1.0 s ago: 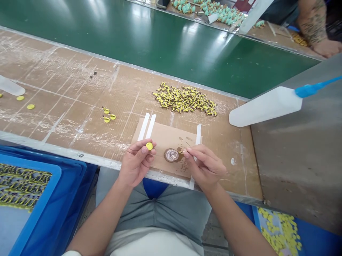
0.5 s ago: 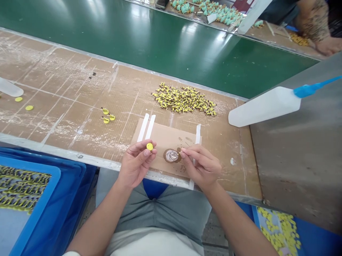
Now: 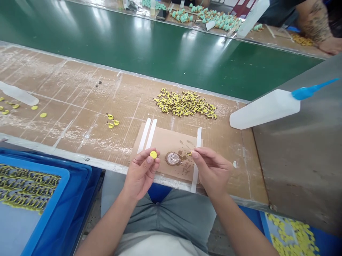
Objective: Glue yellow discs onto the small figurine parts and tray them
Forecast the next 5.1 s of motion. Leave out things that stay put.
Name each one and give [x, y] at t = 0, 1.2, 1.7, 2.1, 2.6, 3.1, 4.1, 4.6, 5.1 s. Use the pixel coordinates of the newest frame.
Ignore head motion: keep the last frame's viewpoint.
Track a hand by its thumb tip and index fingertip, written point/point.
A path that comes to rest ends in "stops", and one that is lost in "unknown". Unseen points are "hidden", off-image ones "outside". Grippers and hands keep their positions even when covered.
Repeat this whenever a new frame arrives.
yellow disc: [153, 154] [172, 172] [172, 173] [172, 174] [172, 174] [176, 177] [185, 180] [189, 183] [186, 186]
small yellow and black figurine part: [189, 153] [178, 172] [177, 173] [177, 173] [175, 174] [179, 177] [189, 181] [192, 184] [189, 186]
left hand: [153, 157]/[152, 149] [173, 174]/[171, 165] [172, 175]/[171, 167] [173, 176]/[171, 167] [173, 177]/[172, 167] [176, 181]/[175, 170] [182, 187]/[186, 174] [186, 191]/[192, 176] [186, 191]/[189, 181]
right hand: [193, 154]/[196, 151] [183, 175]/[189, 170] [182, 175]/[188, 172] [182, 177]/[188, 175] [180, 178]/[184, 174] [183, 180]/[189, 178] [191, 186]/[199, 188] [191, 188]/[201, 192] [192, 190]/[197, 190]

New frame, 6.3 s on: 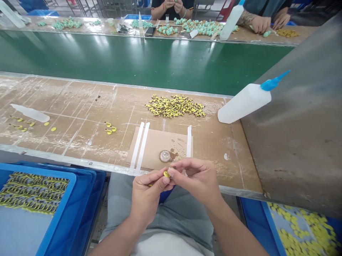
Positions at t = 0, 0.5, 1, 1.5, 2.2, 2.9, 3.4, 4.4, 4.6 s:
yellow disc: [167, 174] [165, 173] [165, 187] [142, 176] [113, 133] [116, 133] stops
small yellow and black figurine part: [169, 172] [168, 171] [167, 184] [145, 172] [114, 131] [118, 132] stops
yellow disc: hidden hidden [146, 188] [121, 183] [90, 185] [118, 191] [139, 192] [147, 198] [151, 195]
left hand: [169, 177]/[167, 169] [164, 174]/[165, 167] [166, 187]/[162, 182] [140, 179]/[140, 172] [98, 178]/[98, 164] [122, 189]/[127, 172] [138, 198]/[141, 182] [150, 191]/[154, 201] [151, 191]/[152, 204]
right hand: [170, 172]/[170, 168] [167, 168]/[168, 165] [165, 186]/[168, 179] [141, 170]/[146, 166] [113, 134]/[114, 134] [106, 169]/[105, 168] [134, 198]/[139, 189] [145, 200]/[145, 194] [148, 200]/[147, 191]

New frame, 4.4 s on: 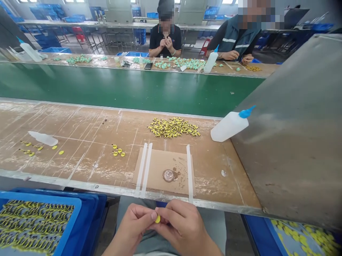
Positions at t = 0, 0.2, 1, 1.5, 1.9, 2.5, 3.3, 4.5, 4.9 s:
yellow disc: [158, 219] [161, 216] [151, 208] [151, 209] [153, 208] [145, 213] [144, 195] [151, 172] [152, 172]
small yellow and black figurine part: hidden hidden hidden hidden hidden [187, 133] [188, 149] [172, 172] [171, 172]
left hand: [160, 212]/[164, 223] [161, 212]/[162, 226] [152, 210]/[149, 203] [155, 211]/[149, 202] [157, 211]/[151, 202] [150, 216]/[144, 206] [145, 197]/[141, 190] [152, 174]/[150, 168] [151, 175]/[150, 168]
right hand: [156, 222]/[155, 215] [159, 222]/[157, 212] [188, 162]/[188, 159] [192, 133]/[195, 135] [196, 134]/[197, 136] [186, 134]/[188, 133] [191, 151]/[188, 152] [177, 174]/[175, 171] [176, 174]/[174, 171]

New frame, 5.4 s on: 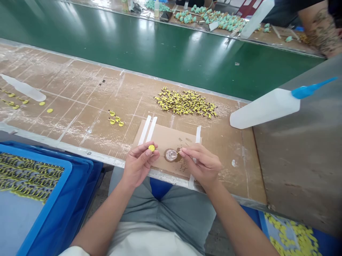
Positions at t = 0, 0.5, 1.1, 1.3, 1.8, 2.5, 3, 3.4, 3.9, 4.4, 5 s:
yellow disc: [152, 148] [150, 149] [160, 164] [161, 164] [162, 165] [163, 165] [163, 166] [162, 167] [163, 168] [164, 168] [166, 173]
small yellow and black figurine part: [178, 152] [181, 151] [166, 163] [167, 165] [167, 167] [166, 166] [165, 166] [165, 167] [166, 168] [167, 169] [169, 174]
left hand: [151, 151]/[151, 142] [149, 151]/[150, 144] [158, 163]/[162, 155] [158, 164]/[162, 156] [159, 165]/[164, 158] [161, 165]/[164, 158] [162, 165]/[165, 158] [162, 170]/[163, 160] [163, 172]/[164, 161] [164, 172]/[165, 160] [166, 178]/[167, 166]
right hand: [183, 155]/[183, 151] [185, 153]/[188, 150] [174, 166]/[179, 163] [173, 167]/[177, 164] [172, 169]/[177, 167] [171, 168]/[176, 166] [171, 170]/[174, 167] [169, 171]/[173, 169] [170, 174]/[174, 172] [171, 173]/[175, 171] [172, 179]/[178, 176]

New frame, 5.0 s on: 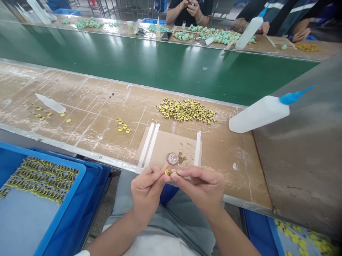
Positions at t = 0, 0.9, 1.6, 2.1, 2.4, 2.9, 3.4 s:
yellow disc: [167, 172] [170, 170] [169, 171] [165, 171] [158, 165] [137, 167] [103, 171]
small yellow and black figurine part: [170, 173] [174, 170] [172, 171] [169, 171] [161, 164] [140, 166] [106, 170]
left hand: [168, 177]/[168, 165] [170, 177]/[173, 163] [169, 179]/[173, 165] [165, 180]/[170, 164] [159, 172]/[160, 158] [140, 174]/[135, 162] [107, 178]/[102, 166]
right hand: [173, 177]/[178, 174] [176, 174]/[181, 171] [175, 175]/[180, 172] [170, 174]/[177, 171] [164, 164]/[168, 160] [142, 166]/[146, 162] [106, 171]/[111, 164]

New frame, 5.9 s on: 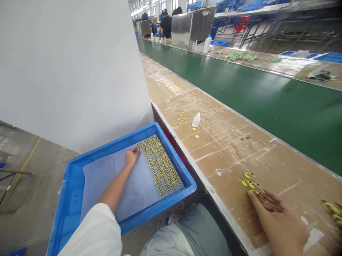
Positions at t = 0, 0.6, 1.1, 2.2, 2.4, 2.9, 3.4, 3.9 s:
yellow disc: [254, 192] [253, 190] [211, 192] [137, 153] [138, 153] [139, 153] hidden hidden
small yellow and black figurine part: [258, 193] [258, 191] [212, 192] [137, 152] [138, 152] [139, 152] hidden hidden
yellow and black figurine on disc: [252, 186] [252, 186] [252, 186] [252, 186] [247, 181] [249, 186] [232, 193] [177, 191]
yellow and black figurine on disc: [245, 183] [245, 183] [245, 183] [245, 183] [245, 183] [245, 183] [229, 180] [173, 181]
left hand: [137, 149]/[135, 147] [164, 167]/[165, 161] [204, 197]/[216, 194] [138, 153]/[136, 152] [138, 152]/[136, 150] [137, 151]/[135, 149] [155, 164]/[155, 159] [174, 186]/[175, 179]
right hand: [248, 188]/[257, 187] [255, 191]/[260, 190] [210, 192]/[209, 188] [250, 184]/[250, 184] [252, 184]/[251, 184] [253, 184]/[253, 184] [233, 186]/[232, 184] [176, 182]/[175, 182]

